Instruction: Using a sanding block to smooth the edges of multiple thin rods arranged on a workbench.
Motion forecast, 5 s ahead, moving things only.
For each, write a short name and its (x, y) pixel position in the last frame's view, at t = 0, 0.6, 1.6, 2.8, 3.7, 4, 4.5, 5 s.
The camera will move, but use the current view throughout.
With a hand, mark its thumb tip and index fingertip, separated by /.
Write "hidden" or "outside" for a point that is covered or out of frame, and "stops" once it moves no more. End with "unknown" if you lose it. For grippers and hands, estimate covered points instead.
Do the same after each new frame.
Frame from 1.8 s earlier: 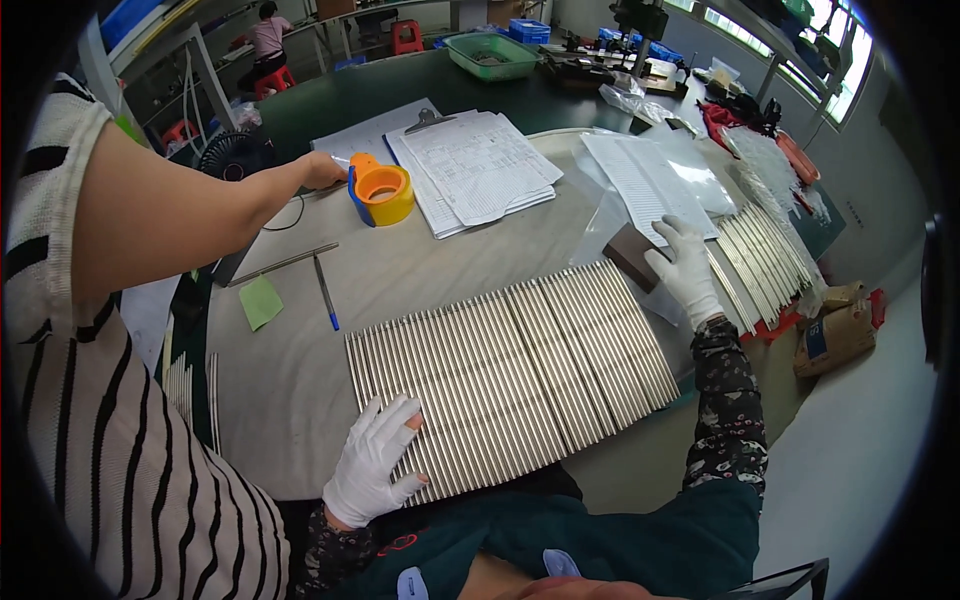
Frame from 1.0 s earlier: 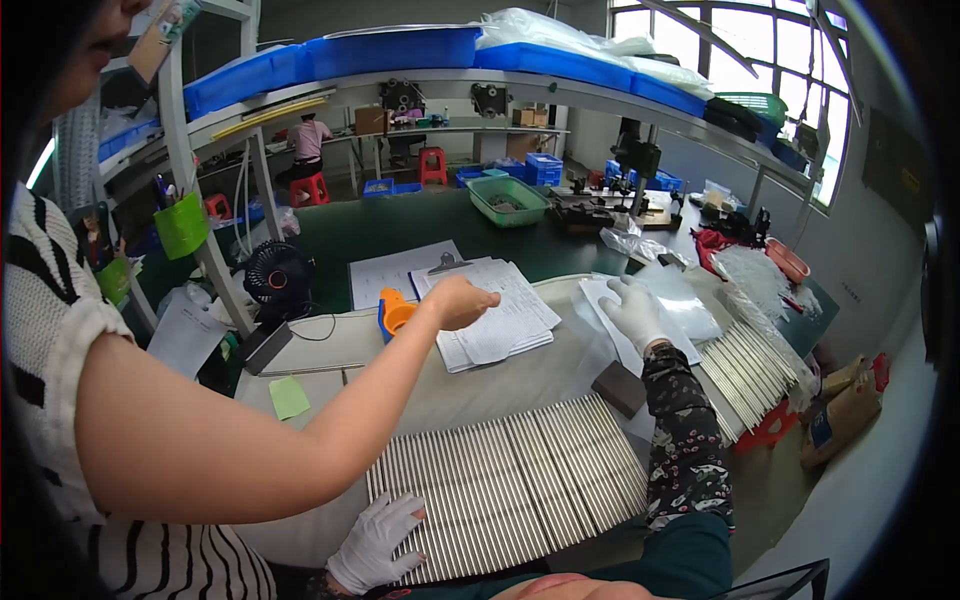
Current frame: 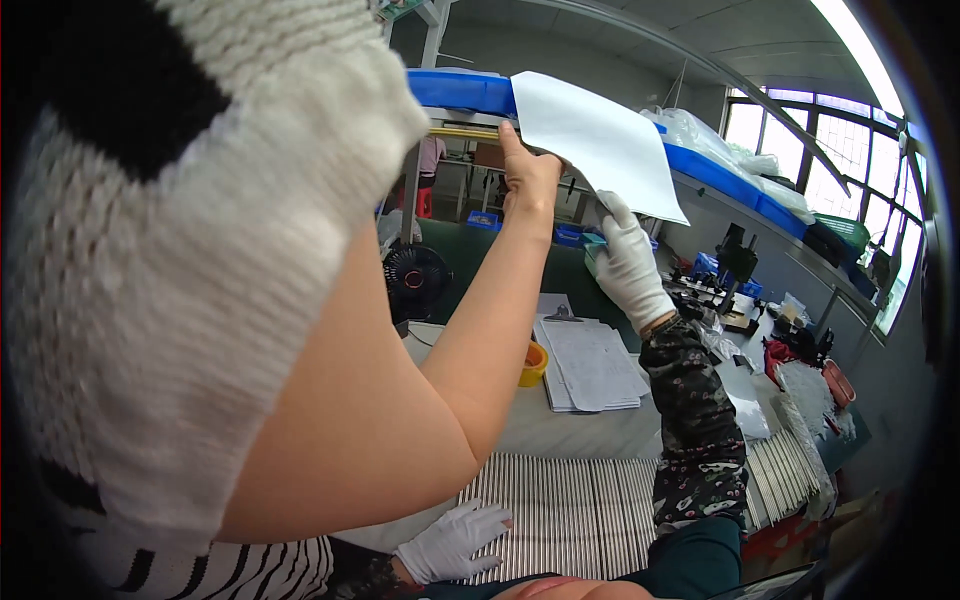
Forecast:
blank white paper sheet: (597, 142) (562, 304) hidden hidden hidden hidden hidden hidden
left hand: (497, 562)/(509, 526) (493, 560)/(506, 521) (482, 576)/(507, 529) (492, 598)/(511, 543) outside/(526, 546) outside/(517, 550) outside/(523, 546) outside/(515, 548)
right hand: (609, 243)/(603, 225) (595, 405)/(583, 380) (599, 562)/(625, 516) outside/(521, 540) (602, 548)/(627, 507) (560, 573)/(582, 522) (630, 547)/(658, 506) (601, 593)/(625, 535)

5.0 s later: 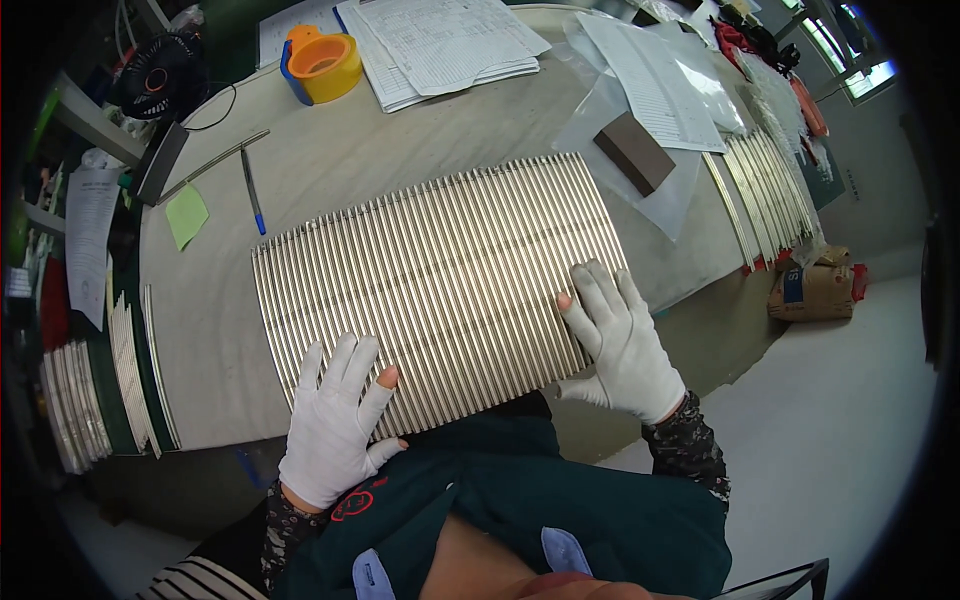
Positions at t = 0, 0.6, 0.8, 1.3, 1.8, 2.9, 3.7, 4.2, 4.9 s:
row of thin metal rods: (441, 288) (439, 287) (440, 286) (458, 292) (468, 288) (438, 299) (435, 292) stops
right hand: (550, 394)/(564, 297) (562, 385)/(575, 281) (563, 388)/(575, 281) (601, 384)/(621, 270) (613, 362)/(638, 279) (545, 393)/(553, 296) (574, 374)/(584, 276) (603, 317)/(615, 234) (601, 312)/(618, 232)

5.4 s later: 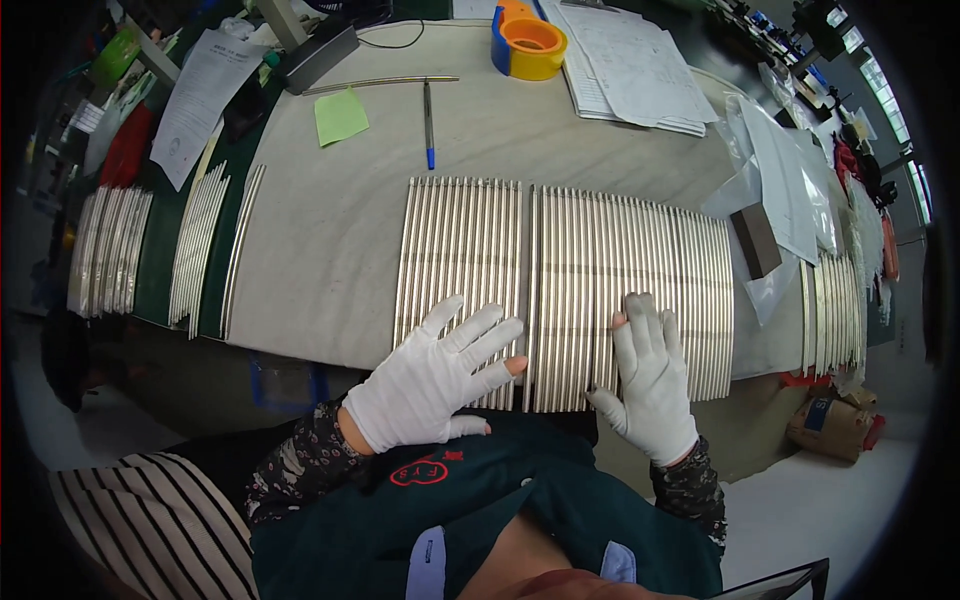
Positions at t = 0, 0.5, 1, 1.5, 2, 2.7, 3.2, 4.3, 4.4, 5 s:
brown sanding block: (754, 242) (754, 242) (754, 242) (753, 233) (778, 271) (728, 282) (718, 268) (734, 259) (747, 262) (701, 247)
row of thin metal rods: (570, 297) (578, 301) (585, 295) (604, 299) (602, 288) (577, 280) (570, 281) stops
left hand: (481, 434)/(519, 365) (484, 438)/(519, 358) (563, 387)/(627, 318) (574, 381)/(626, 314) (679, 406)/(727, 362) (677, 401)/(678, 359) (687, 399)/(677, 364) (693, 382)/(712, 338) stops
right hand: (586, 393)/(623, 315) (679, 345)/(720, 292) (612, 369)/(650, 292) (738, 250)/(772, 216) (765, 289)/(799, 268) (719, 311)/(746, 265) (704, 287)/(721, 245) (717, 274)/(732, 244) (723, 272)/(739, 246) (715, 264)/(728, 232)

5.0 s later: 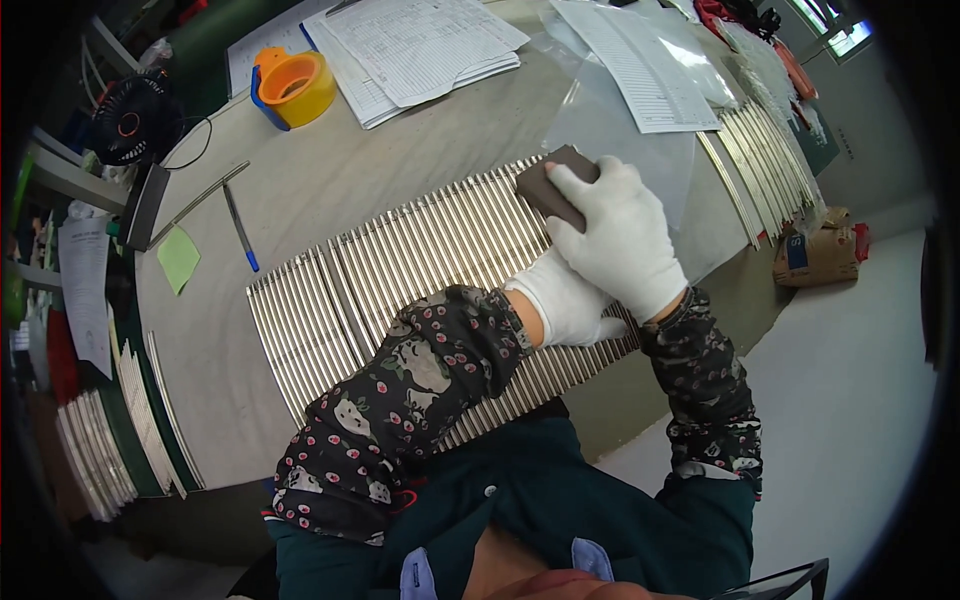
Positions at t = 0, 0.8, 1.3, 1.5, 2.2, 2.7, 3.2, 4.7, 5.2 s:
brown sanding block: (559, 189) (571, 191) (626, 178) (595, 189) (693, 188) (591, 170) (586, 161) (594, 139) (597, 149)
row of thin metal rods: (441, 291) (444, 291) (455, 286) (454, 284) (458, 284) (456, 286) (455, 285) (458, 299) (453, 312)
left hand: (622, 329)/(626, 274) (615, 331)/(614, 279) (612, 326)/(627, 268) (617, 324)/(620, 271) (638, 314)/(652, 256) (636, 319)/(634, 265) (640, 318)/(639, 265) (623, 305)/(614, 280) (544, 347)/(574, 277)
right hand: (582, 200)/(583, 156) (577, 211)/(581, 176) (623, 203)/(628, 155) (597, 219)/(598, 166) (675, 205)/(701, 173) (592, 189)/(598, 135) (590, 177)/(592, 140) (591, 159)/(598, 112) (593, 171)/(602, 124)

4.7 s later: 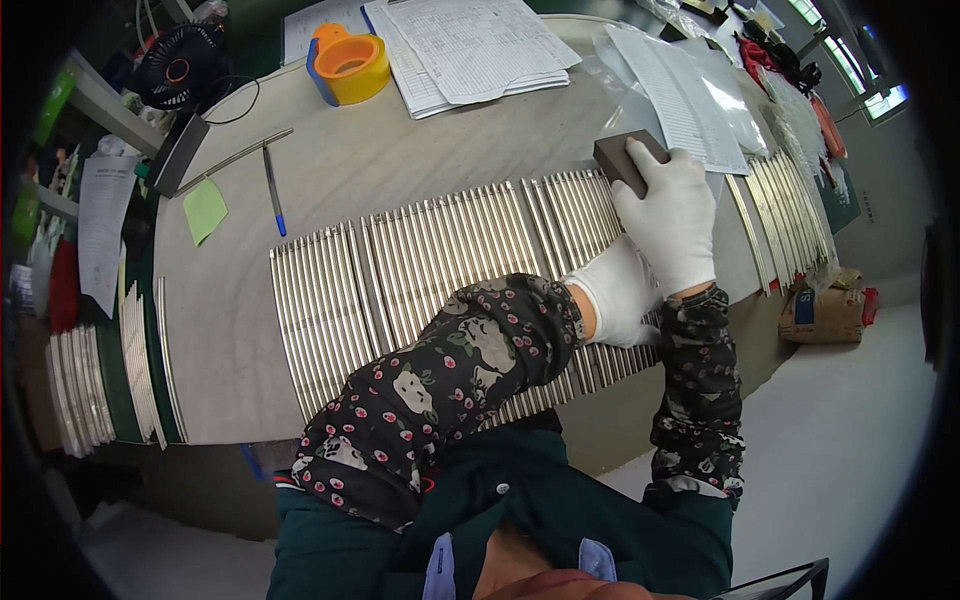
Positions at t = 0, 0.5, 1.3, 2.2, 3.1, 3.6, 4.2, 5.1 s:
brown sanding block: (630, 165) (632, 175) (495, 199) (532, 175) (592, 165) (428, 214) (414, 203) (669, 279)
row of thin metal rods: (474, 298) (475, 304) (476, 307) (479, 308) (479, 306) (496, 307) (496, 306) (495, 297)
left hand: (632, 329)/(627, 304) (553, 356)/(592, 293) (556, 350)/(567, 296) (574, 335)/(564, 294) (464, 387)/(507, 321) (447, 392)/(478, 325) (445, 391)/(476, 320) (375, 311)/(383, 233)
right hand: (624, 184)/(637, 140) (625, 195)/(640, 152) (508, 225)/(503, 173) (522, 200)/(536, 150) (587, 192)/(601, 146) (433, 241)/(433, 185) (413, 230)/(418, 180) (663, 301)/(682, 254)

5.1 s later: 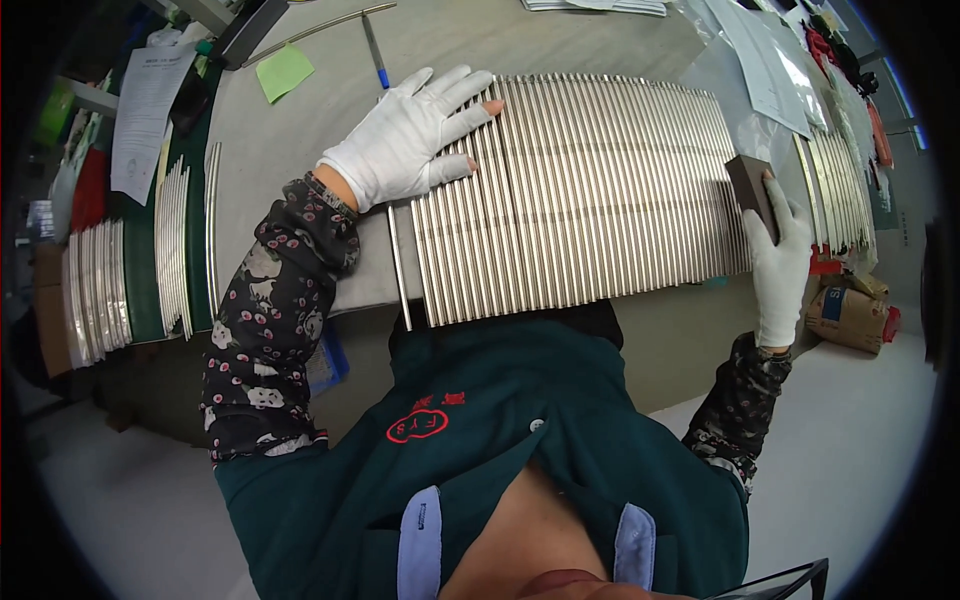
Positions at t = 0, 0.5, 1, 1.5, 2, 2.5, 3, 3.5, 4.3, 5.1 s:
brown sanding block: (753, 196) (745, 211) (746, 213) (745, 218) (743, 218) (733, 213) (738, 219) (769, 244) (755, 265) (784, 257)
row of thin metal rods: (582, 192) (576, 184) (572, 180) (568, 176) stops
single thin metal rod: hidden hidden hidden hidden hidden hidden (431, 179) (543, 201) (705, 152) (706, 152)
left hand: (480, 171)/(495, 98) (517, 211)/(540, 138) (491, 201)/(527, 137) (481, 199)/(520, 135) (469, 196)/(507, 138) (436, 272)/(435, 266) (434, 278)/(433, 273) (542, 234)/(570, 216) (717, 206)/(727, 201) (723, 210)/(724, 204)
right hand: (747, 215)/(764, 177) (739, 231)/(757, 188) (742, 232)/(762, 192) (744, 237)/(762, 193) (740, 237)/(758, 192) (735, 232)/(752, 187) (733, 236)/(753, 192) (758, 260)/(789, 234) (742, 289)/(774, 259) (768, 271)/(797, 241)

